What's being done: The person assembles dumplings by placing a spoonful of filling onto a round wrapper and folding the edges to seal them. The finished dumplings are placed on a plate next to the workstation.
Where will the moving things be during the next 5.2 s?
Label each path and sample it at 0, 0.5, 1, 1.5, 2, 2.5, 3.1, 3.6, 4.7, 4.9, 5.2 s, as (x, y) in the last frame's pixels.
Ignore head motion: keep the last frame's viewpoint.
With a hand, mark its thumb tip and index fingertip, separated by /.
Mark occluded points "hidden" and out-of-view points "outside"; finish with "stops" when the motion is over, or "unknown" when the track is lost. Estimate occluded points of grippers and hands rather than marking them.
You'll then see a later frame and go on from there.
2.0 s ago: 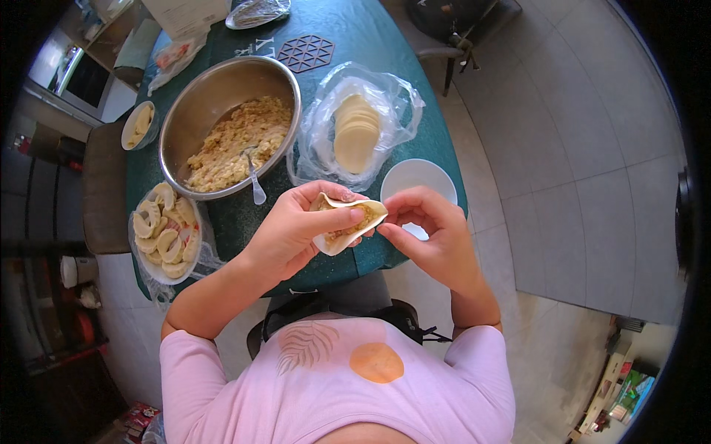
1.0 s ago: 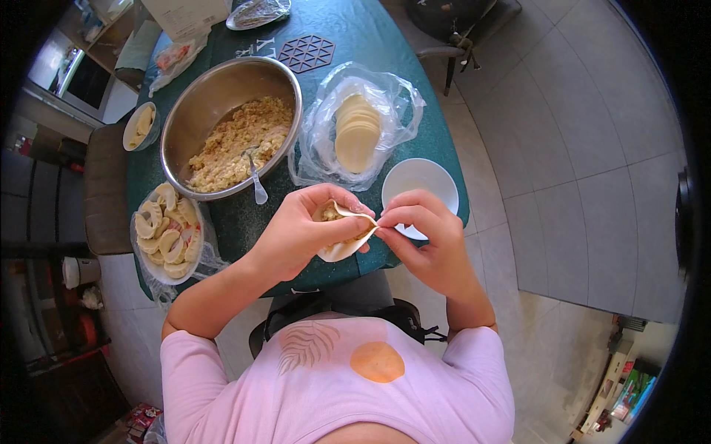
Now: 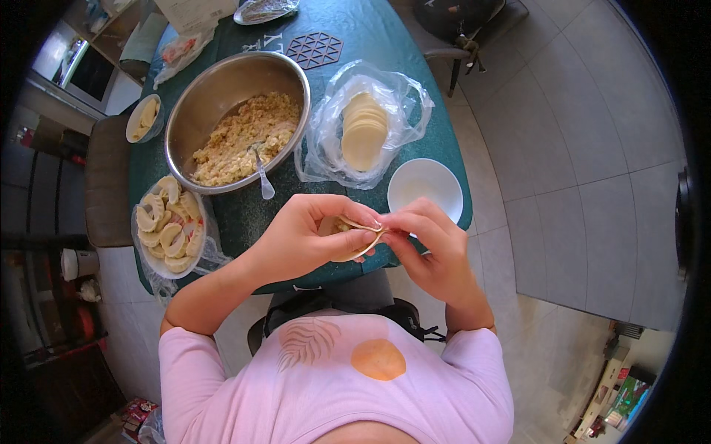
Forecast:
pleated dumpling: (353, 238) (350, 232) (356, 232) (355, 237) (355, 236) (358, 237) (360, 239) (361, 236) (364, 237) (363, 235) (355, 223)
left hand: (373, 234)/(374, 227) (362, 228)/(365, 217) (359, 228)/(364, 215) (361, 235)/(366, 222) (361, 237)/(367, 222) (364, 238)/(368, 225) (361, 238)/(365, 226) (360, 235)/(360, 215) (355, 233)/(359, 225) (354, 242)/(360, 218) (353, 234)/(336, 199)
right hand: (387, 237)/(388, 223) (388, 242)/(386, 228) (392, 238)/(387, 221) (393, 246)/(381, 229) (389, 246)/(384, 224) (387, 242)/(384, 224) (390, 244)/(382, 225) (385, 242)/(375, 218) (376, 238)/(371, 216) (378, 234)/(369, 212) (373, 222)/(371, 202)

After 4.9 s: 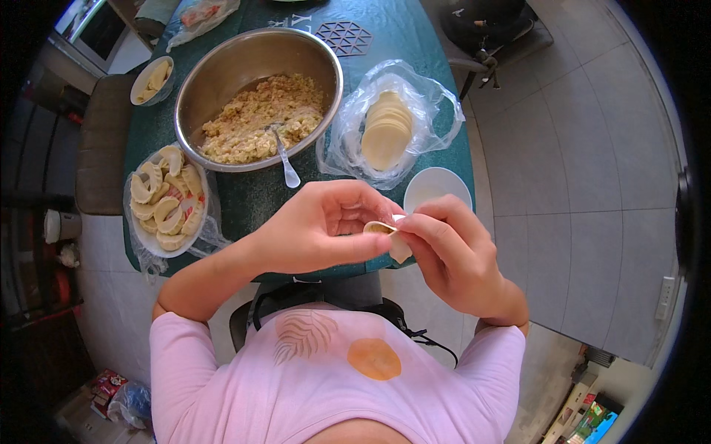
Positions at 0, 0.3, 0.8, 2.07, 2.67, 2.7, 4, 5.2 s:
pleated dumpling: (392, 239) (386, 225) (382, 230) (331, 239) (206, 239) (203, 240) (156, 236) (147, 225)
left hand: (381, 245)/(390, 221) (379, 236)/(369, 198) (372, 242)/(375, 208) (329, 239)/(321, 209) (216, 249)/(200, 234) (211, 251)/(196, 237) (158, 269)/(135, 250) (149, 240)/(144, 237)
right hand: (405, 239)/(405, 217) (402, 226)/(408, 207) (394, 229)/(398, 210) (360, 253)/(365, 205) (231, 254)/(224, 221) (229, 252)/(221, 221) (155, 226)/(168, 220) (391, 141)/(389, 137)

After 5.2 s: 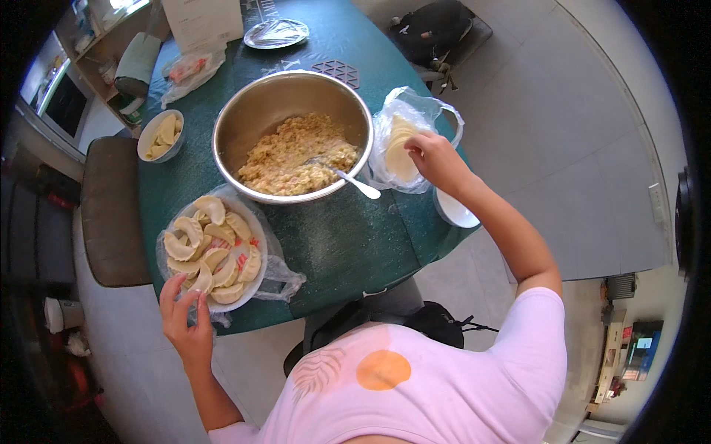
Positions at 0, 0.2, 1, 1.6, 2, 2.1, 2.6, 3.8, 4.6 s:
round dumpling wrapper: (402, 159) (400, 158) (391, 222) (322, 271) (318, 273) (318, 278) (318, 272) (297, 178) (268, 201)
metal spoon: (343, 176) (343, 176) (343, 176) (328, 168) (334, 129) (327, 133) (321, 148) (334, 138) (322, 124)
left hand: (200, 298)/(196, 295) (211, 299)/(207, 296) (356, 213)/(403, 212) (318, 265)/(323, 257) (312, 268)/(313, 263) (313, 271)/(311, 267) (303, 262)/(308, 256) (259, 174)/(283, 150) (229, 205)/(249, 179)
right hand: (408, 154)/(406, 151) (403, 144)/(403, 141) (430, 227)/(426, 217) (358, 189)/(342, 177) (345, 130)/(335, 125) (353, 147)/(341, 139) (356, 153)/(347, 147) (410, 133)/(392, 129) (378, 139)/(363, 128)

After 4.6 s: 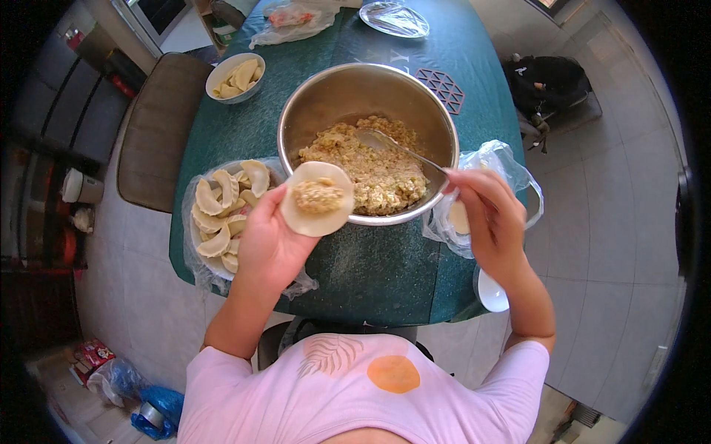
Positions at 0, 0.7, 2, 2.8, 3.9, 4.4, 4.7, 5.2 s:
round dumpling wrapper: (318, 199) (271, 188) (340, 177) hidden (344, 185) (355, 219) (414, 293) (477, 322)
metal spoon: (409, 152) (371, 172) (386, 173) (394, 214) (392, 202) (410, 216) stops
left hand: (276, 186)/(308, 167) (231, 182)/(257, 162) (303, 159)/(337, 144) unknown
right hand: (459, 197)/(450, 180) (418, 169)/(412, 165) (458, 236)/(450, 216) (449, 284)/(447, 267) (446, 266)/(442, 246) (462, 237)/(457, 219) (501, 273)/(493, 262) (511, 308)/(498, 297)

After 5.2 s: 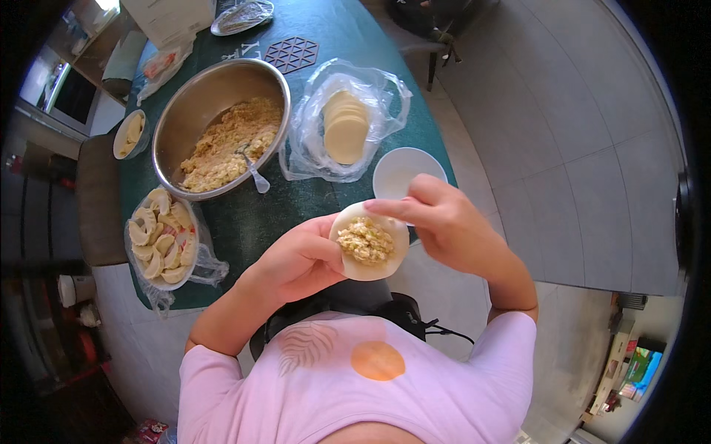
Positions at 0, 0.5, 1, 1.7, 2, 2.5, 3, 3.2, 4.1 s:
round dumpling wrapper: (369, 241) (375, 218) (372, 203) (369, 200) (369, 206) (388, 231) (362, 222) (352, 212) (348, 228)
left hand: (343, 265)/(380, 218) (354, 244)/(381, 195) (349, 225)/(376, 181) (344, 221)/(374, 180) (343, 228)/(375, 187) (362, 248)/(398, 208) (333, 244)/(375, 203) (328, 237)/(366, 191) (355, 234)/(349, 206)
right hand: (419, 212)/(378, 203) (434, 228)/(406, 205) (420, 194)/(399, 176) (432, 214)/(401, 190) (425, 198)/(404, 180) (423, 193)/(380, 197) (431, 204)/(393, 185) (420, 210)/(400, 193) (389, 225)/(383, 213)

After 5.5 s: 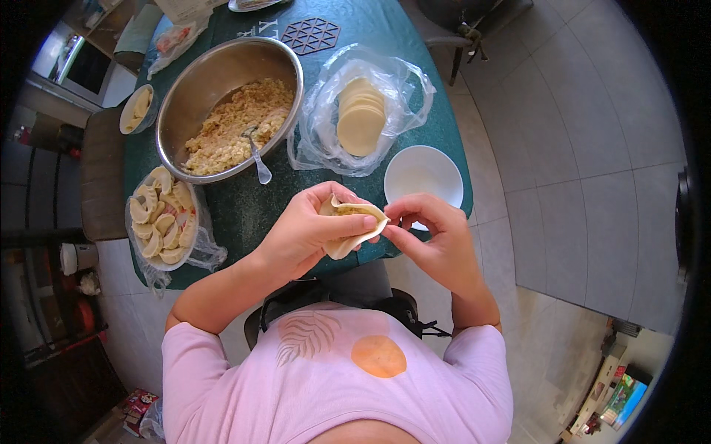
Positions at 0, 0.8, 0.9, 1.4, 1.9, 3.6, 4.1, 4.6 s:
round dumpling wrapper: (352, 225) (347, 231) (346, 233) (345, 236) (340, 235) (347, 236) (353, 233) (354, 235)
left hand: (369, 220)/(360, 204) (356, 216)/(357, 208) (358, 219)/(359, 210) (364, 234)/(369, 217) (361, 229)/(364, 224) (354, 236)/(360, 226) (350, 228)/(353, 221) (355, 237)/(358, 227)
right hand: (389, 229)/(394, 208) (386, 233)/(388, 216) (385, 235)/(388, 219) (385, 236)/(385, 223) (380, 241)/(378, 226) (378, 243)/(375, 226) (382, 239)/(376, 217) (377, 241)/(374, 222)

